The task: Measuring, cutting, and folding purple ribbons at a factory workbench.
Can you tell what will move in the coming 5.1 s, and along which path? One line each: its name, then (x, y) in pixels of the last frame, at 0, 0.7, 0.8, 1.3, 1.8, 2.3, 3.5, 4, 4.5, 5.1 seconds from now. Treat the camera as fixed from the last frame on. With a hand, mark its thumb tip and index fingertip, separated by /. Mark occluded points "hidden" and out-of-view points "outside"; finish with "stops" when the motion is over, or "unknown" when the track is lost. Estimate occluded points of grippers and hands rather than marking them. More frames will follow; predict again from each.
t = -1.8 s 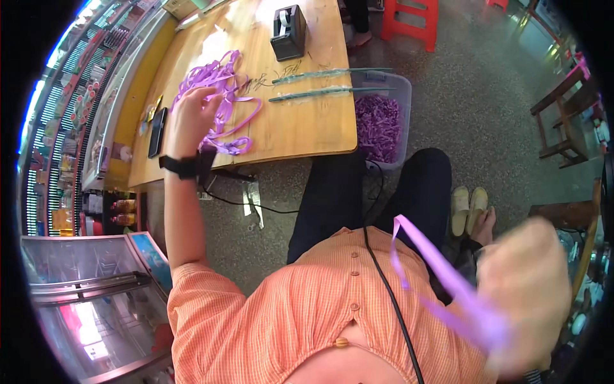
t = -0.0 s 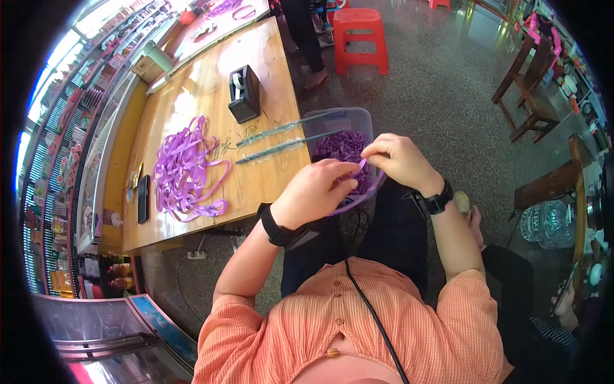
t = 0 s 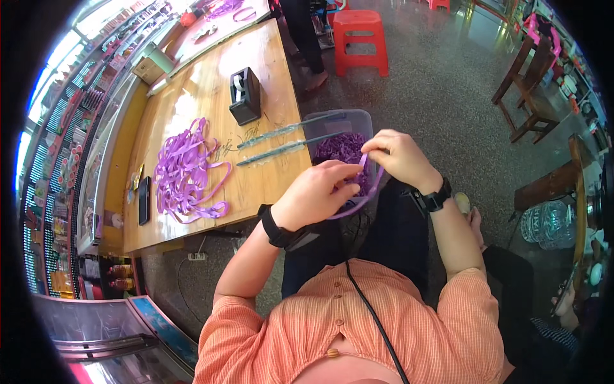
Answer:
purple ribbon: (365, 161) (330, 122) (323, 125) (333, 151) (339, 179) (338, 180) (338, 182) (339, 188) (341, 193) (333, 175)
left hand: (353, 185)/(358, 170) (311, 154)/(315, 145) (308, 144)/(311, 124) (314, 132)/(317, 117) (324, 146)/(327, 129) (345, 225)/(347, 222) (353, 223)/(354, 229) (352, 246)/(351, 247) (360, 266)/(360, 258) (329, 254)/(337, 217)
right hand: (369, 158)/(365, 152) (334, 118)/(330, 114) (327, 124)/(324, 119) (343, 177)/(344, 178) (349, 221)/(351, 226) (348, 245)/(351, 249) (327, 146)/(326, 146) (328, 154)/(330, 161) (328, 157)/(329, 164) (344, 162)/(328, 156)

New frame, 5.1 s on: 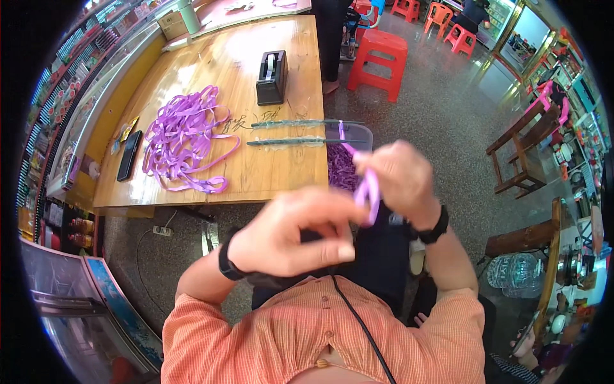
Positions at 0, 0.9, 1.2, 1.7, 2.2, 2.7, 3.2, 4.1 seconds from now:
purple ribbon: (365, 178) (341, 137) (345, 137) (344, 138) (342, 159) (343, 165) (348, 163) (346, 119)
left hand: (348, 255)/(365, 218) (337, 122)/(335, 123) (342, 123)/(337, 120) (342, 124)/(336, 122) (341, 123)/(335, 120) (343, 124)/(338, 121) (343, 122)/(338, 119) (335, 106)/(330, 107)
right hand: (370, 168)/(360, 158) (331, 138)/(327, 143) (343, 160)/(341, 162) (330, 157)/(331, 155) (342, 200)/(341, 200) (342, 212)/(340, 208) (352, 209)/(345, 205) (341, 101)/(341, 92)

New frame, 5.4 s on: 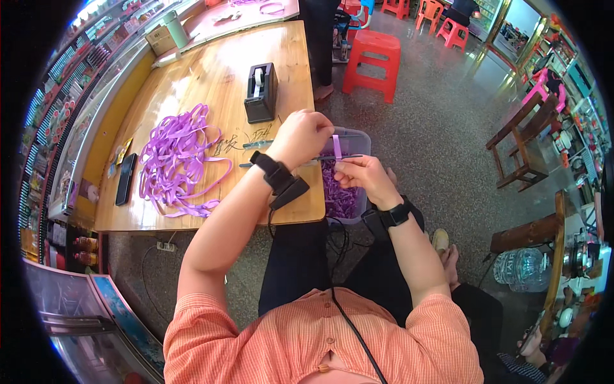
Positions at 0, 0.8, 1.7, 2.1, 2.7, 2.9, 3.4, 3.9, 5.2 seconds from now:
purple ribbon: (337, 147) (339, 145) (347, 154) (343, 150) (336, 145) stops
small piece of clear tape: hidden hidden (253, 79) (264, 104) (314, 110) (340, 138) (336, 142) (337, 145) hidden
left hand: (329, 130)/(326, 131) (342, 159)/(341, 170) (349, 162)/(349, 179) (352, 156)/(345, 179) (341, 164)/(338, 174) (340, 165)/(337, 174) (339, 166)/(338, 169) stops
right hand: (338, 164)/(334, 167) (337, 132)/(337, 138) (257, 78)/(261, 83) (265, 109)/(271, 115) (318, 112)/(324, 116) (343, 134)/(350, 135) (340, 142)/(344, 138) (340, 146)/(347, 143) (370, 133)/(361, 131)

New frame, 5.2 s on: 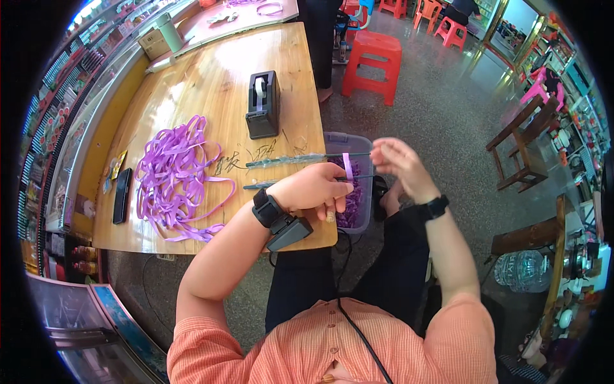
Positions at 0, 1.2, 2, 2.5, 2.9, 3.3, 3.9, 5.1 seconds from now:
purple ribbon: (347, 166) (345, 168) (345, 167) (344, 169) (346, 168) (344, 169) (363, 166) hidden
left hand: (349, 188)/(346, 188) (348, 188)/(347, 188) (334, 168)/(339, 170) (337, 173)/(338, 176) (347, 185)/(341, 186) (345, 187)/(341, 186) (343, 183)/(341, 180) (197, 153)/(193, 151)
right hand: (381, 150)/(370, 146) (340, 165)/(326, 172) (358, 144)/(340, 164) (360, 155)/(345, 169) (352, 161)/(350, 165) (351, 165)/(346, 166) (368, 157)/(358, 159) (373, 212)/(370, 203)

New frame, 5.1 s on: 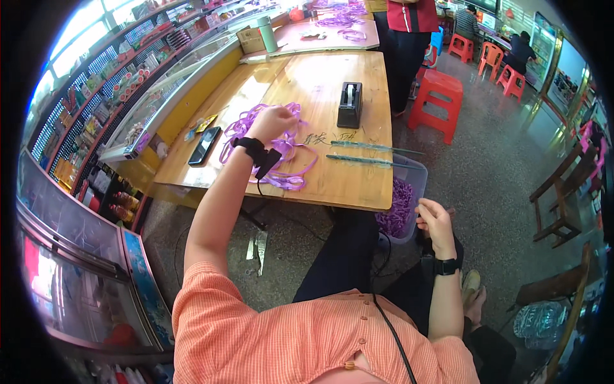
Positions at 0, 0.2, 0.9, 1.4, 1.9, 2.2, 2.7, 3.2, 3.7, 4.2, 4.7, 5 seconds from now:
purple ribbon: (298, 123) (326, 112) (423, 178) (440, 187) (418, 154) (404, 159) (395, 177) (398, 184) (395, 190) (393, 202) stops
left hand: (294, 124)/(289, 123) (337, 100)/(341, 104) (406, 175)/(402, 177) (420, 196)/(419, 192) (403, 147)/(404, 146) (397, 154)/(405, 149) (393, 157)/(403, 151) (392, 155)/(401, 150) (395, 155)/(403, 150) (392, 218)/(398, 216) (386, 246)/(386, 246) (387, 248)/(382, 251)
right hand: (421, 206)/(419, 201) (418, 187)/(420, 174) (448, 187)/(440, 186) (455, 178)/(451, 171) (420, 152)/(415, 146) (403, 160)/(399, 153) (390, 205)/(390, 206) (394, 217)/(392, 218) (385, 234)/(387, 237) (383, 256)/(386, 260) (380, 260)/(382, 264) (397, 241)/(395, 242)

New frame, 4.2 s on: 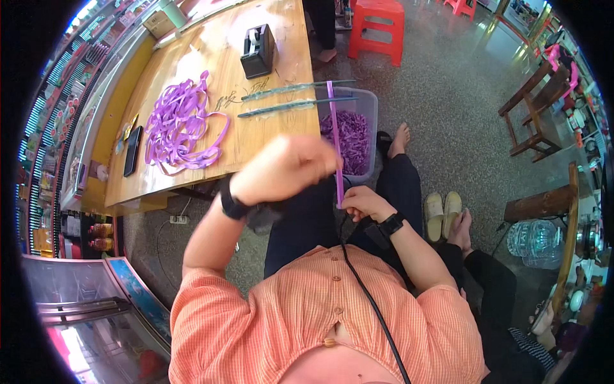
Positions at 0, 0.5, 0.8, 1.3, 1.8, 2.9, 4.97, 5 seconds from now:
purple ribbon: (336, 142) (334, 148) (334, 149) (337, 155) (340, 159) (326, 78) (335, 125) (335, 125)
left hand: (324, 168)/(332, 163) (337, 195)/(338, 194) (338, 196)/(336, 200) (345, 205)/(342, 213) (348, 234)/(345, 232) (300, 61)/(304, 45) (328, 84)/(325, 86) (328, 84)/(326, 86)
right hand: (341, 204)/(345, 207) (336, 210)/(341, 214) (348, 186)/(347, 187) (328, 114)/(325, 120) (327, 118)/(329, 128) (325, 58)/(322, 56) (343, 175)/(336, 166) (343, 171)/(336, 162)

